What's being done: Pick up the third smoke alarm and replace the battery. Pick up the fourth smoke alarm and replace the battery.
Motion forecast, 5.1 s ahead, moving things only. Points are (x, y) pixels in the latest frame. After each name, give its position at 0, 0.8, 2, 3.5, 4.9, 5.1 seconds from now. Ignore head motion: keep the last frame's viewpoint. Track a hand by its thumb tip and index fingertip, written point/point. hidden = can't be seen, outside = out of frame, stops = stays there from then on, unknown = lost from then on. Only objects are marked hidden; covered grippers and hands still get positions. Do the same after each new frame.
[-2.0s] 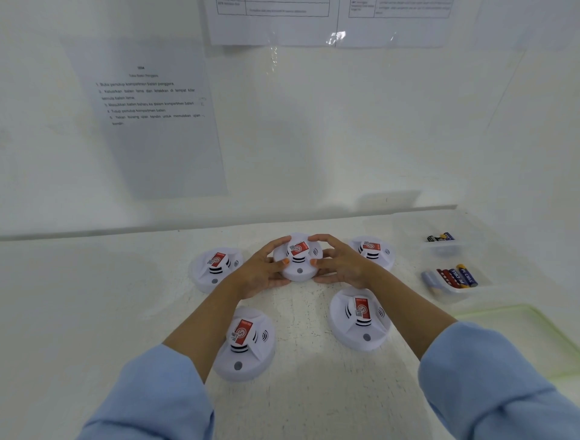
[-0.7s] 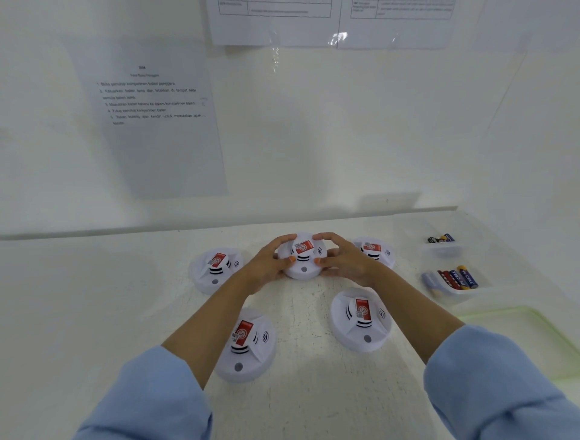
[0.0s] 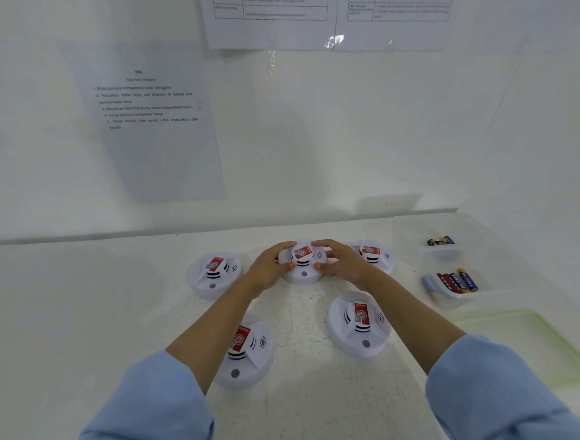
white round smoke alarm: (242, 350) (242, 350) (247, 339) (454, 231) (448, 242) (449, 243)
white plastic mounting plate: hidden hidden hidden (469, 229) (463, 241) (469, 240)
left hand: (294, 262)/(296, 243) (282, 251)/(280, 233) (228, 402)/(235, 320) (489, 274)/(460, 201) (485, 271)/(457, 219) (474, 274)/(453, 220)
right hand: (313, 266)/(311, 246) (313, 257)/(314, 235) (247, 386)/(258, 313) (486, 231)/(469, 222) (476, 258)/(449, 224) (482, 260)/(450, 219)

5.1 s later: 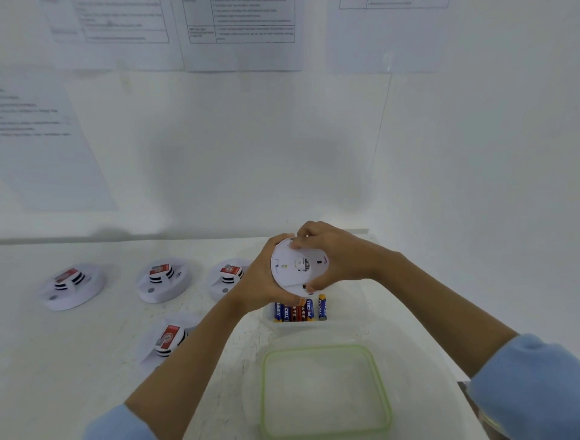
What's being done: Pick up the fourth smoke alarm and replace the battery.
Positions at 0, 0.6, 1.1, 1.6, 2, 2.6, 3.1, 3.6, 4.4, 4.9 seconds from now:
white round smoke alarm: (297, 267) (299, 277) (268, 306) (248, 345) (280, 296) (282, 265) (292, 259) (288, 261) (295, 258) (288, 253)
white plastic mounting plate: (300, 265) (314, 265) (316, 379) (319, 398) stops
black AA battery: hidden hidden (278, 307) (259, 351) (290, 298) (293, 264) (305, 260) (328, 303) (330, 310) (330, 310)
black AA battery: hidden hidden (288, 306) (272, 349) (286, 318) (302, 281) (312, 258) (304, 260) (311, 261) (303, 249)
left hand: (303, 301)/(296, 242) (313, 309)/(303, 251) (279, 363)/(262, 272) (257, 414)/(248, 304) (284, 348)/(277, 267) (291, 303)/(280, 246) (299, 296)/(290, 236) (294, 298)/(283, 237) (305, 296)/(289, 233) (300, 288)/(281, 229)
right hand: (302, 287)/(286, 242) (322, 286)/(302, 246) (337, 407)/(308, 357) (275, 364)/(269, 318) (290, 309)/(285, 277) (298, 267)/(290, 248) (304, 279)/(300, 246) (326, 316)/(323, 284) (306, 246)/(312, 245) (296, 246)/(301, 232)

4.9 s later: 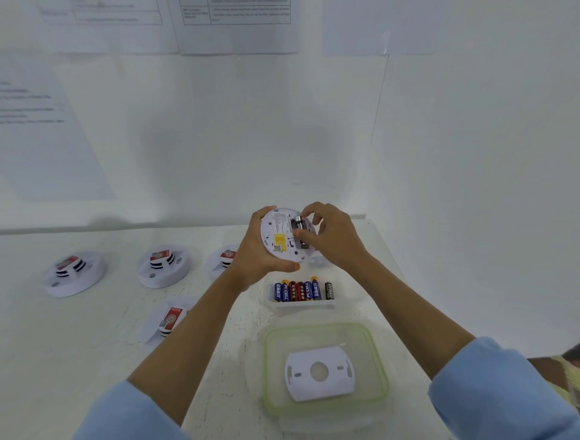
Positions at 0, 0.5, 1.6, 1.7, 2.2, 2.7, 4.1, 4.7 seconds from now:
white round smoke alarm: (287, 236) (277, 230) (275, 224) (275, 224) (286, 232) (292, 232) (278, 231) (275, 261)
black AA battery: (302, 231) (339, 263) (343, 291) stops
black AA battery: hidden hidden (309, 212) (308, 202) (297, 232) (303, 231) (287, 230) (286, 259)
black AA battery: hidden hidden hidden hidden hidden hidden (300, 213) (296, 258)
left hand: (299, 269)/(279, 212) (287, 264)/(269, 208) (284, 254)/(268, 204) (284, 255)/(269, 204) (292, 268)/(283, 211) (297, 268)/(291, 211) (283, 266)/(275, 212) (284, 304)/(273, 236)
right hand: (295, 229)/(300, 215) (335, 258)/(332, 250) (307, 216)/(308, 205) (311, 212)/(311, 193) (300, 245)/(294, 229) (303, 243)/(302, 225) (293, 218)/(299, 207) (295, 250)/(291, 237)

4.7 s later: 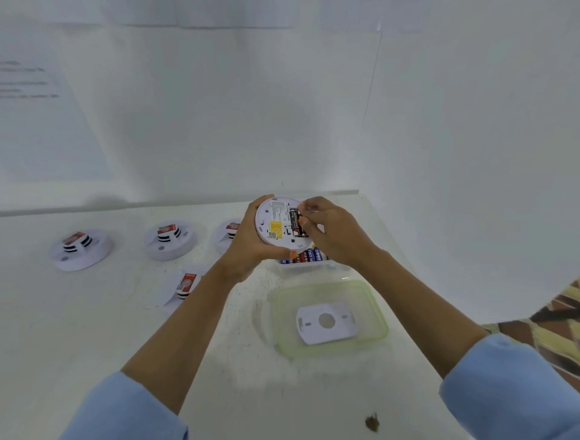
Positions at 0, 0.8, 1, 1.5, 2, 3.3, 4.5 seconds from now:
white round smoke alarm: (284, 225) (278, 283) (279, 287) (287, 266) (304, 242) (293, 228) (107, 282)
white plastic mounting plate: (326, 322) (324, 320) (326, 315) (344, 296) (307, 239) (296, 227) hidden
black AA battery: (295, 223) (289, 281) (290, 285) (297, 266) hidden hidden hidden
black AA battery: (302, 223) (298, 281) (299, 285) (306, 266) hidden hidden hidden
left hand: (295, 261)/(280, 204) (286, 332)/(271, 252) (287, 335)/(272, 255) (293, 314)/(280, 239) (314, 284)/(305, 215) (309, 262)/(287, 206) (100, 309)/(94, 254)
right hand: (302, 215)/(296, 205) (334, 333)/(316, 298) (333, 325)/(317, 293) (352, 314)/(337, 276) (312, 262)/(297, 216) (295, 242)/(287, 211) (126, 289)/(129, 247)

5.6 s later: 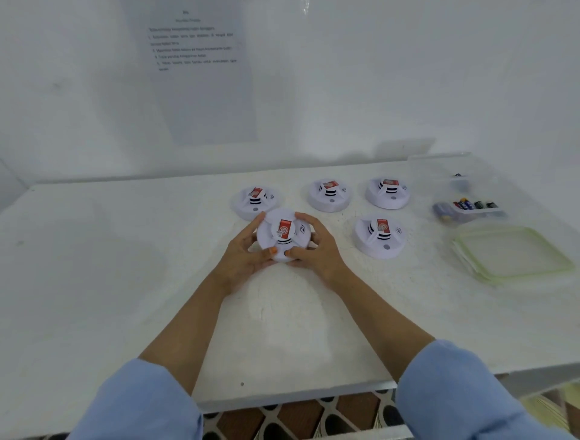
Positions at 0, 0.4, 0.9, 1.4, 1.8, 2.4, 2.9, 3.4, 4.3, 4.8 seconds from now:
right hand: (284, 251)/(293, 217) (284, 249)/(293, 217) (297, 238)/(292, 217) stops

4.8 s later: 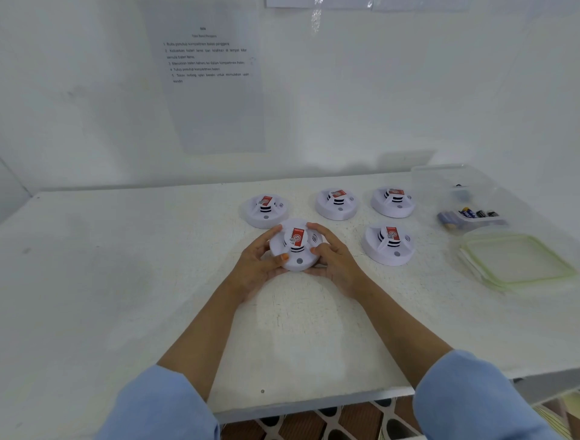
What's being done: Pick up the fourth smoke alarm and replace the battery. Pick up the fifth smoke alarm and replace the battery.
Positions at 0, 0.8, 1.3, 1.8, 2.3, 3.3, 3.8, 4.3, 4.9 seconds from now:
white round smoke alarm: (266, 210) (266, 210) (266, 210) (266, 209) (276, 185) (478, 155) (489, 167) (475, 178) (477, 171)
left hand: (288, 254)/(284, 228) (297, 252)/(290, 228) (283, 236)/(272, 213) (261, 228)/(255, 191) (272, 207)/(270, 173) (494, 185)/(474, 142) (498, 197)/(485, 140) (487, 205)/(468, 160) (482, 199)/(469, 154)
right hand: (310, 244)/(305, 225) (318, 246)/(310, 228) (314, 230)/(312, 213) (280, 225)/(280, 194) (284, 203)/(285, 171) (501, 149)/(486, 149) (497, 164)/(484, 163) (484, 176)/(474, 174) (486, 182)/(469, 153)

